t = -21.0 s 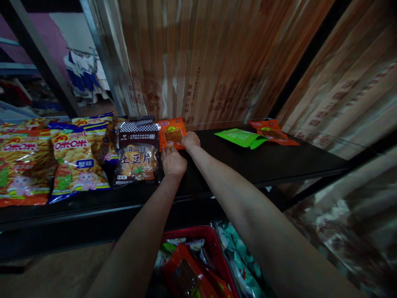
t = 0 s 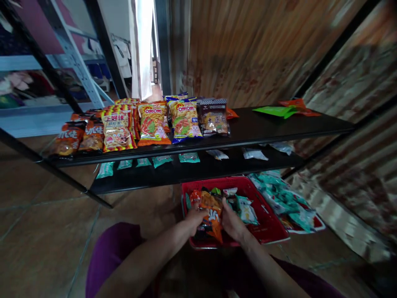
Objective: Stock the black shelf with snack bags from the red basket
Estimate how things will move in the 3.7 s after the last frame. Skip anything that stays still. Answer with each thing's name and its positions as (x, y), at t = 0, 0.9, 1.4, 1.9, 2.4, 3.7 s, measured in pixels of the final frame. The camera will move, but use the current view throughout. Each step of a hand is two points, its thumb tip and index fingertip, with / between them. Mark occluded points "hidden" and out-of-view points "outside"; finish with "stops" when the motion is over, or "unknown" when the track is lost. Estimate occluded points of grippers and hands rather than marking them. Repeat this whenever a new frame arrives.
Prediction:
orange and black snack bag: (210, 215) (203, 206) (199, 196) (192, 191) (197, 189) (198, 202)
left hand: (210, 208)/(205, 202) (195, 209)/(193, 203) (190, 201)/(188, 197) (183, 184)/(181, 182) (184, 182)/(181, 181) (192, 179)/(191, 183)
right hand: (219, 200)/(212, 202) (213, 187)/(213, 189) (215, 190)/(215, 191) (205, 182)/(203, 180) (205, 191)/(206, 191) (203, 189)/(200, 189)

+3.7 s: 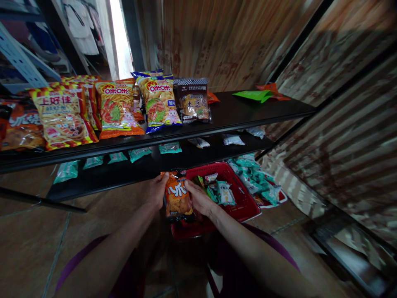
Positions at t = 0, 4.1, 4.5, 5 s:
orange and black snack bag: (178, 197) (154, 204) stops
left hand: (171, 172)/(171, 176) (144, 209)/(144, 205) (137, 204)/(138, 209) (147, 202)/(149, 198)
right hand: (184, 182)/(181, 182) (164, 187)/(167, 187) (167, 178)/(170, 178) (162, 182)/(163, 179)

